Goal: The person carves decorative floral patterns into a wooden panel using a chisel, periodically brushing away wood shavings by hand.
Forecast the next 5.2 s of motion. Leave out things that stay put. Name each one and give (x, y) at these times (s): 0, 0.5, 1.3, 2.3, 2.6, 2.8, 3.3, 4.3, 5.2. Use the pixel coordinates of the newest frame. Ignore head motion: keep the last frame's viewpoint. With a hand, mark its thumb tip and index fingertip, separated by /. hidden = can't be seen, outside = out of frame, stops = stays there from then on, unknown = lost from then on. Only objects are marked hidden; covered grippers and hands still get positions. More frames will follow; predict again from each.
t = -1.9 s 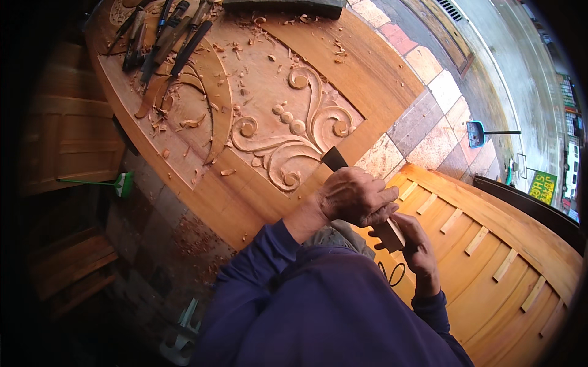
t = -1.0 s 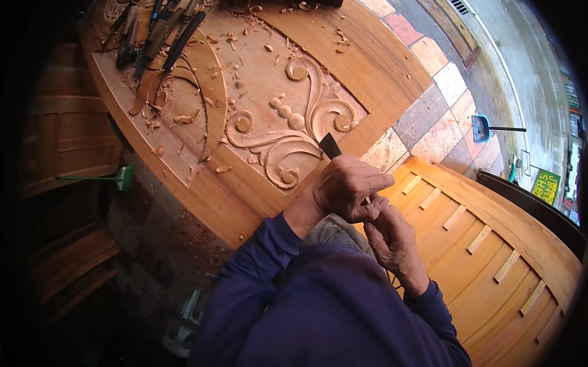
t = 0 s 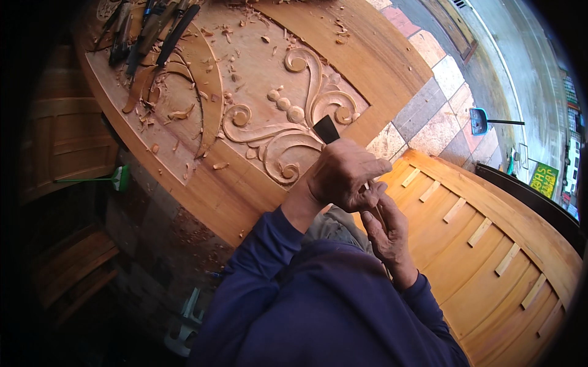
wide flat chisel with wooden handle: (358, 180) (375, 167) (401, 167) (377, 238) (357, 232) (318, 225) (299, 242) (260, 256) (303, 232)
left hand: (379, 184)/(386, 167) (374, 186)/(385, 159) (198, 132)/(190, 108) (195, 117)/(198, 92) (199, 128)/(201, 99) (199, 140)/(205, 109) (223, 144)/(227, 111) (268, 277)/(274, 262) (319, 242)/(310, 229)
right hand: (365, 214)/(371, 188) (379, 209)/(386, 176) (392, 205)/(385, 190) (356, 269)/(362, 235) (333, 261)/(342, 232) (293, 256)/(305, 229) (265, 264)/(286, 241) (243, 274)/(250, 265) (299, 256)/(303, 242)

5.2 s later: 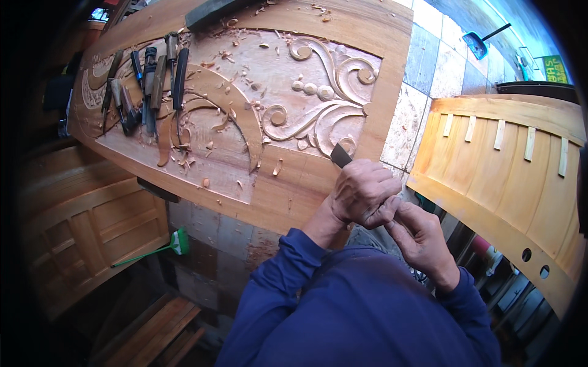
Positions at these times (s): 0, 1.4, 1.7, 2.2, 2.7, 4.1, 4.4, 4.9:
wide flat chisel with wooden handle: (379, 199) (357, 200) (359, 196) (348, 198) (349, 202) (406, 230) (404, 239) (342, 235)
left hand: (398, 201)/(384, 193) (376, 202)/(364, 198) (378, 203)/(366, 198) (360, 210)/(353, 202) (363, 207)/(357, 203) (270, 129)/(266, 96) (266, 125)/(262, 93) (278, 155)/(289, 123)
right hand: (384, 224)/(382, 209) (363, 228)/(365, 202) (363, 226)/(365, 202) (345, 231)/(353, 203) (349, 230)/(355, 203) (367, 247)/(394, 231) (372, 257)/(385, 237) (305, 247)/(326, 227)

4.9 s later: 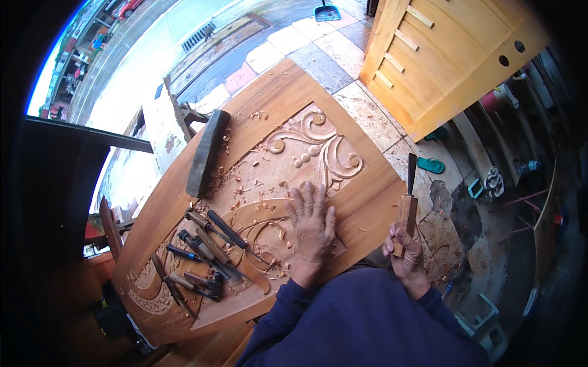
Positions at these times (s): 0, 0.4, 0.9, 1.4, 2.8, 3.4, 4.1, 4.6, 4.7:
wide flat chisel with wooden handle: (408, 203) (382, 227) (340, 218) (334, 214) (336, 210) (346, 214) (354, 201) (355, 214) (358, 215)
left hand: (329, 210)/(315, 187) (376, 248)/(389, 226) (355, 236)/(358, 226) (341, 229)/(336, 219) (340, 223)/(340, 220) (353, 221)/(353, 214) (361, 194)/(360, 196) (366, 210)/(363, 209) (369, 208)/(366, 209)
right hand: (398, 231)/(397, 212) (372, 250)/(375, 236) (319, 248)/(323, 244) (303, 240)/(316, 228) (304, 237)/(319, 224) (323, 243)/(340, 216) (336, 230)/(345, 205) (338, 243)/(350, 214) (343, 243)/(353, 214)

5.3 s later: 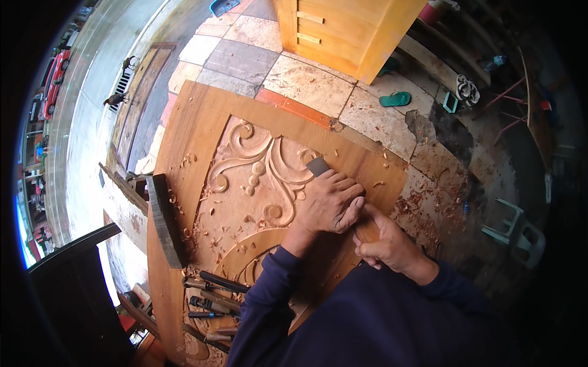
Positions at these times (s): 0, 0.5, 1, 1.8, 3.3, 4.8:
wide flat chisel with wooden handle: (352, 208) (336, 201) (375, 147) (244, 163) (253, 162) (272, 145)
left hand: (360, 200)/(358, 197) (343, 193)/(344, 179) (375, 156)/(359, 147) (279, 162)/(268, 165) (290, 164)/(280, 167) (304, 162)/(300, 161)
right hand: (361, 250)/(351, 215) (355, 231)/(342, 184) (398, 152)/(376, 124) (205, 156)/(194, 160) (207, 152)/(214, 166) (235, 113)/(236, 138)

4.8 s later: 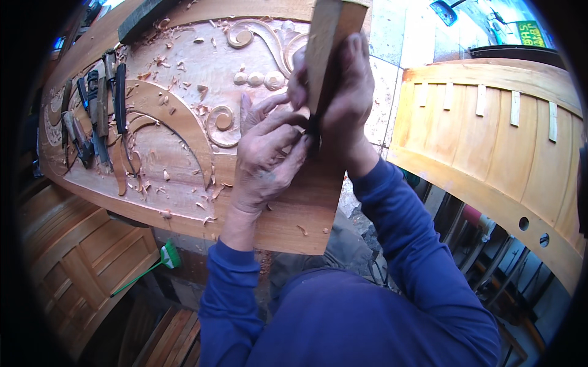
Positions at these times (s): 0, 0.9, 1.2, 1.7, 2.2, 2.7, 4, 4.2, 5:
wide flat chisel with wooden handle: (322, 92) (410, 139) (405, 133) (377, 114) (384, 108) (378, 105) (362, 100) (381, 102) (317, 67)
left hand: (306, 136)/(306, 132) (312, 154)/(324, 124) (310, 235)/(325, 219) (429, 43)/(446, 63) (442, 77)/(445, 86) (441, 60)/(451, 74) (400, 22)/(402, 27) (401, 3)/(418, 12) outside
right hand: (364, 37)/(322, 42) (445, 116)/(431, 106) (443, 115)/(448, 110) (421, 103)/(438, 116) (423, 90)/(451, 103) (422, 87)/(450, 94) (394, 65)/(410, 47) (424, 70)/(430, 54) (322, 20)/outside

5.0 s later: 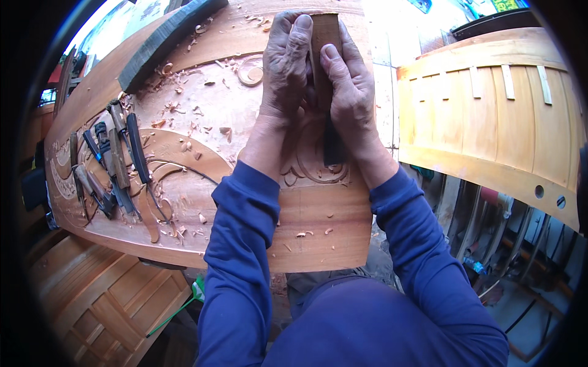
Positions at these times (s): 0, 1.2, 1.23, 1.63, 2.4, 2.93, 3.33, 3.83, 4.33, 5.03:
wide flat chisel with wooden handle: (330, 96) (348, 98) (346, 97) (347, 98) (364, 105) (378, 113) (379, 123) (381, 111) (371, 113) (374, 110)
left hand: (298, 21)/(311, 13) (330, 137)/(323, 127) (330, 138)/(322, 128) (329, 140)/(327, 128) (331, 145)/(323, 137) (334, 144)/(329, 135) (335, 152)/(329, 144) (335, 143)/(333, 132) (334, 151)/(329, 139) (335, 149)/(332, 139)
right hand: (327, 50)/(331, 22) (370, 50)/(368, 27) (368, 49)/(365, 26) (368, 48)/(371, 26) (394, 65)/(399, 45) (423, 79)/(428, 65) (430, 98)/(412, 87) (428, 77)/(403, 69) (408, 75)/(403, 54) (408, 71)/(418, 57)

